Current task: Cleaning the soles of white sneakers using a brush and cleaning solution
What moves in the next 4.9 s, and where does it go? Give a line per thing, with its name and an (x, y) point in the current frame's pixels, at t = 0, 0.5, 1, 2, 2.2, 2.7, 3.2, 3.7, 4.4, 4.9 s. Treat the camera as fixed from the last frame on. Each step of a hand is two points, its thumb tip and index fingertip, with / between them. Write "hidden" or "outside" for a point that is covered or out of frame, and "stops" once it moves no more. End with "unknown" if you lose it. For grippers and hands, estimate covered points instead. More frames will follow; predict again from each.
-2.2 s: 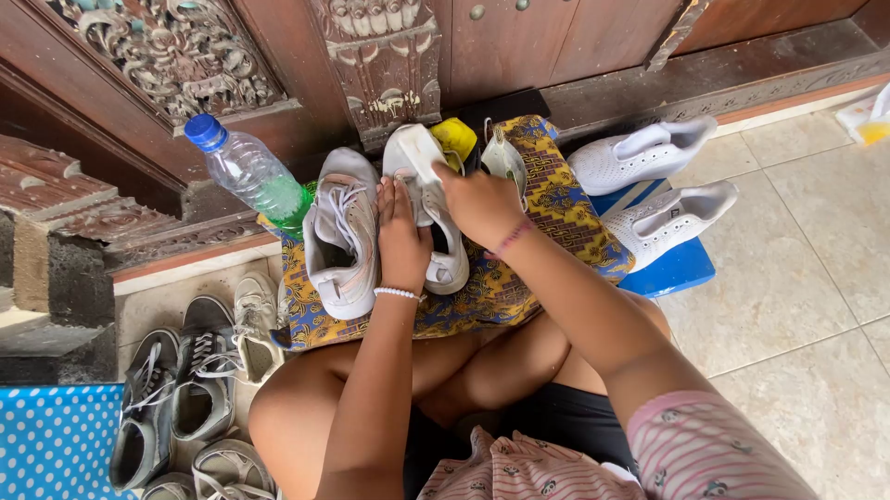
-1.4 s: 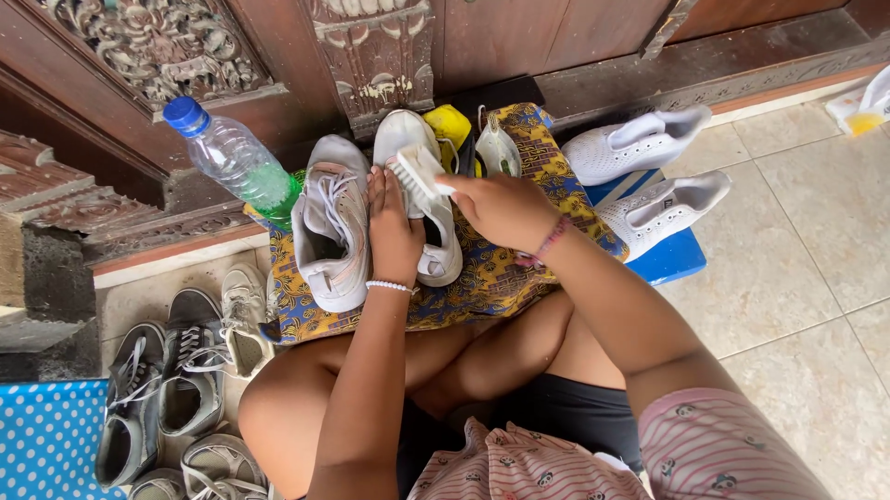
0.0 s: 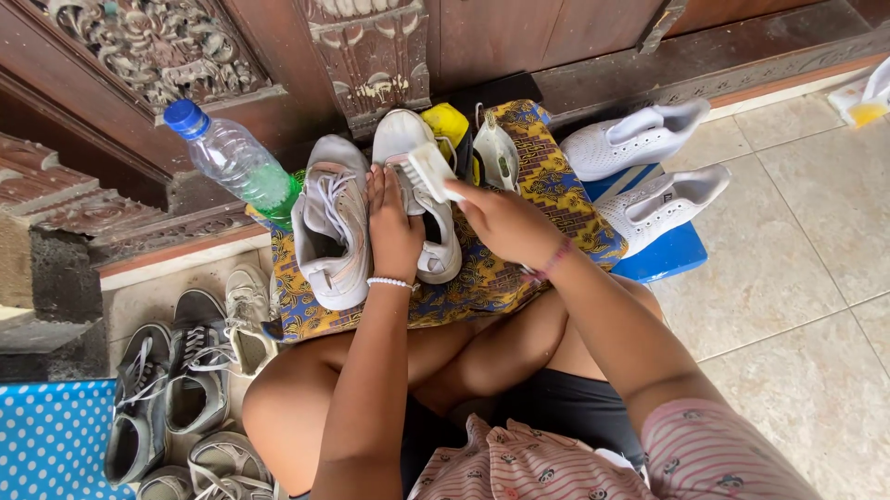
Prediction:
white scrub brush: (446, 190) (462, 211) (458, 202) (420, 152) (438, 182) (466, 173) (445, 166) (422, 165) (450, 191) (426, 145)
white sneaker with pink trim: (423, 203) (417, 192) (417, 193) (420, 202) (417, 197) (412, 191) (413, 191) (415, 188) stops
left hand: (411, 210)/(390, 172) (407, 210)/(390, 169) (409, 213)/(391, 169) (412, 214)/(390, 169) (412, 210)/(390, 169) (406, 243)/(409, 212) (390, 215)/(416, 219) (397, 189)/(414, 198) (423, 191)/(429, 172) (433, 194)/(430, 179)
right hand: (472, 205)/(445, 182) (486, 228)/(461, 203) (485, 218)/(459, 196) (429, 172)/(414, 153) (459, 214)/(433, 180) (495, 222)/(488, 183) (491, 212)/(469, 173) (473, 193)/(433, 150) (510, 222)/(463, 186) (465, 160)/(435, 138)

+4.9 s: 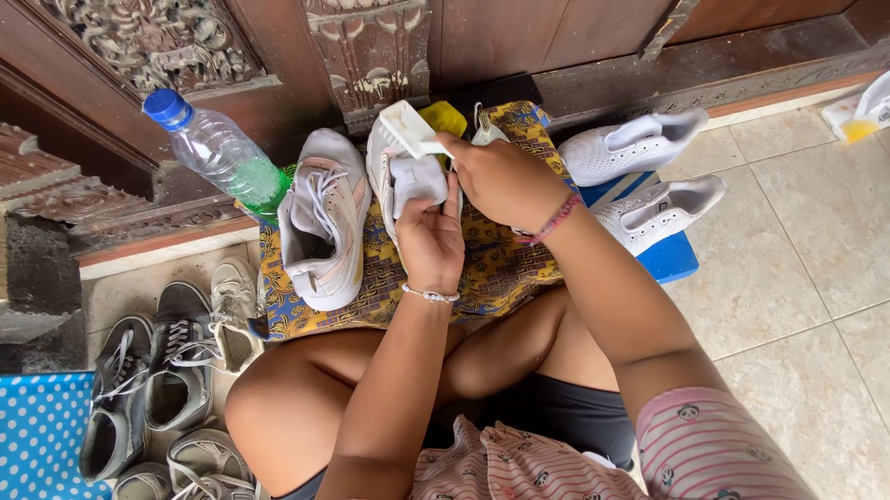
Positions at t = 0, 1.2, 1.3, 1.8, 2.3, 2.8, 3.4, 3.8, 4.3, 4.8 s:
white scrub brush: (427, 143) (450, 217) (443, 199) (438, 176) (424, 204) (418, 209) (416, 207) (427, 206) (406, 177) (402, 195)
white sneaker with pink trim: (416, 183) (410, 179) (411, 175) (413, 185) (401, 184) (408, 176) (411, 176) (403, 173) stops
left hand: (432, 193)/(429, 178) (403, 193)/(417, 171) (412, 197)/(423, 174) (393, 192)/(410, 173) (394, 195)/(430, 181) (391, 190)/(413, 171) (392, 195)/(408, 175) (391, 197)/(417, 180) (390, 214)/(409, 203) (398, 212)/(406, 207)
right hand: (466, 160)/(437, 137) (510, 239)/(464, 212) (489, 232)/(460, 201) (499, 215)/(462, 156) (433, 281)/(432, 281) (483, 278)/(445, 274) (463, 252)/(445, 250) (429, 287)/(435, 267) (376, 213)/(411, 218) (377, 253)/(397, 250)

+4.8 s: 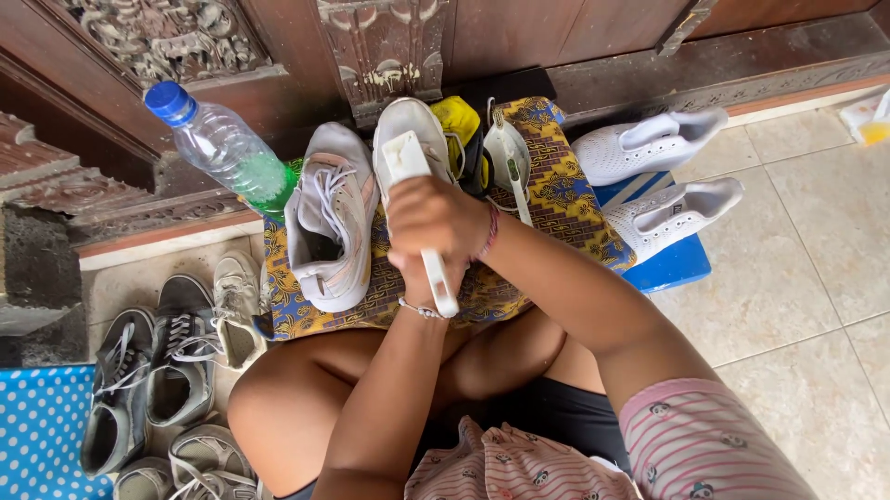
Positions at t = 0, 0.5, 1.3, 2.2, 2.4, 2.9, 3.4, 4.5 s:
white scrub brush: (417, 197) (438, 225) (445, 236) (436, 168) (441, 177) (435, 189) (452, 181) (440, 133)
white sneaker with pink trim: (414, 167) (415, 170) (416, 171) (421, 189) (422, 190) (422, 192) (426, 187) (427, 184)
left hand: (410, 212)/(418, 208) (410, 193)/(423, 186) (413, 208)/(434, 195) (397, 183)/(416, 174) (402, 185)/(415, 171) (414, 188)/(418, 174) (413, 191)/(422, 174) (421, 191)/(427, 175)
right hand: (390, 259)/(411, 255) (424, 283)/(448, 283) (434, 278)/(457, 288) (453, 202)/(432, 176) (481, 211)/(443, 182) (491, 233)/(458, 192) (510, 211)/(476, 184) (483, 170)/(464, 132)

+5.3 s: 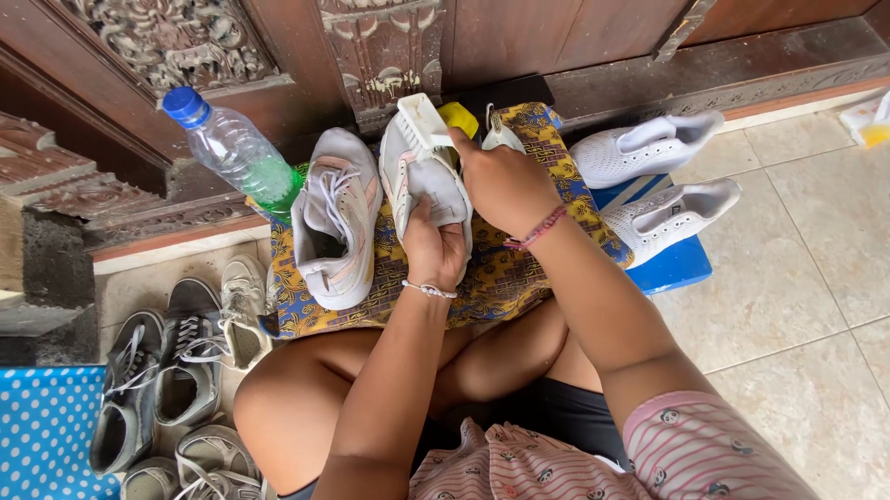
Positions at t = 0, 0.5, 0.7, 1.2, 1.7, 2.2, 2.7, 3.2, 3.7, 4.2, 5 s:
white scrub brush: (437, 137) (479, 213) (448, 160) (454, 215) (421, 157) (456, 197) (440, 156) (434, 150) (468, 195) (440, 137) (452, 170)
right hand: (474, 161)/(457, 134) (534, 251)/(501, 211) (486, 190)/(464, 161) (504, 255)/(471, 218) (449, 188)/(434, 158) (494, 237)/(471, 201) (472, 199)/(451, 162) (461, 192)/(441, 159) (513, 229)/(484, 198) (469, 176)/(456, 142) (487, 218)/(471, 186)

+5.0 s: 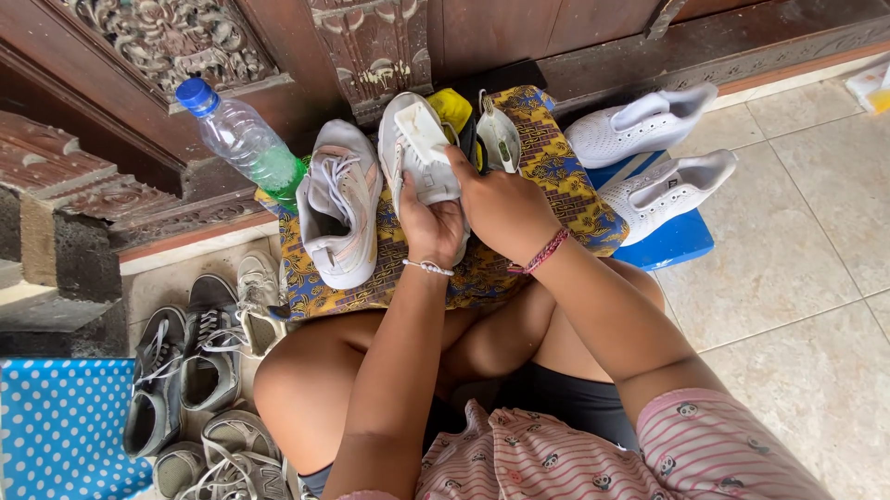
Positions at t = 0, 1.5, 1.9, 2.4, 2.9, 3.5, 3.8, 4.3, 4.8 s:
white scrub brush: (435, 147) (422, 133) (435, 170) (417, 158) (400, 124) (433, 169) (437, 137) (458, 138) (446, 242)
left hand: (405, 172)/(423, 159) (410, 178)/(426, 167) (403, 172)/(423, 157) (400, 169)/(421, 161) (402, 162)/(417, 158) (402, 168)/(418, 153) (433, 167)/(438, 154) (454, 218)/(435, 228) (407, 221)/(396, 246)
right hand: (470, 190)/(456, 162) (453, 169)/(440, 138) (468, 211)/(448, 174) (444, 197)/(431, 167) (423, 145)/(412, 124) (465, 194)/(447, 170) (471, 151)/(449, 130) (503, 161)/(476, 136) (491, 275)/(458, 241)

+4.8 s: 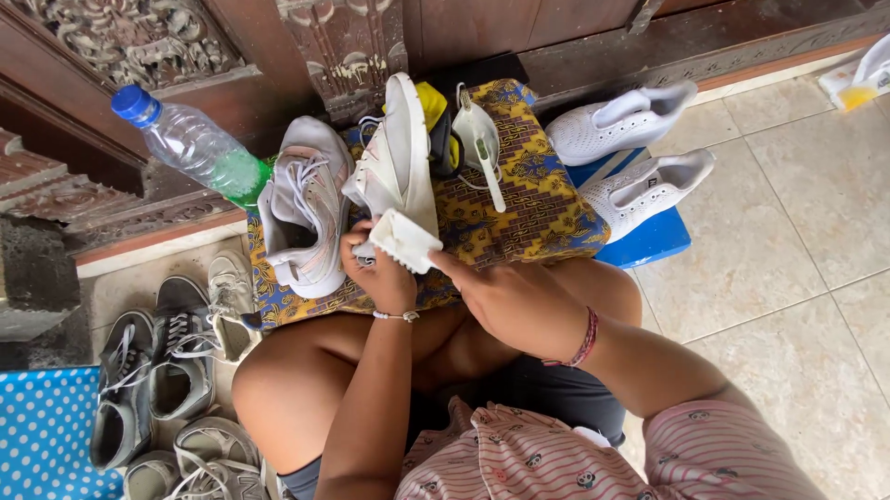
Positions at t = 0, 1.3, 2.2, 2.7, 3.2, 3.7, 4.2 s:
white scrub brush: (423, 251) (415, 123) (410, 128) (457, 227) (427, 140) (440, 172) (438, 176)
white sneaker with pink trim: (396, 164) (391, 176) (390, 179) (387, 179) (392, 178) (389, 172) (393, 159)
left hand: (383, 225)/(372, 252) (366, 226)/(375, 256) (365, 229)/(373, 259) (365, 225)/(374, 257) (373, 233)/(363, 233) (436, 238)/(369, 197) (418, 216)/(368, 194)
right hand: (469, 286)/(435, 250) (446, 150)/(427, 122) (437, 156)/(418, 126) (495, 248)/(468, 221) (452, 165)/(434, 140) (470, 196)/(449, 171) (479, 208)/(448, 176)

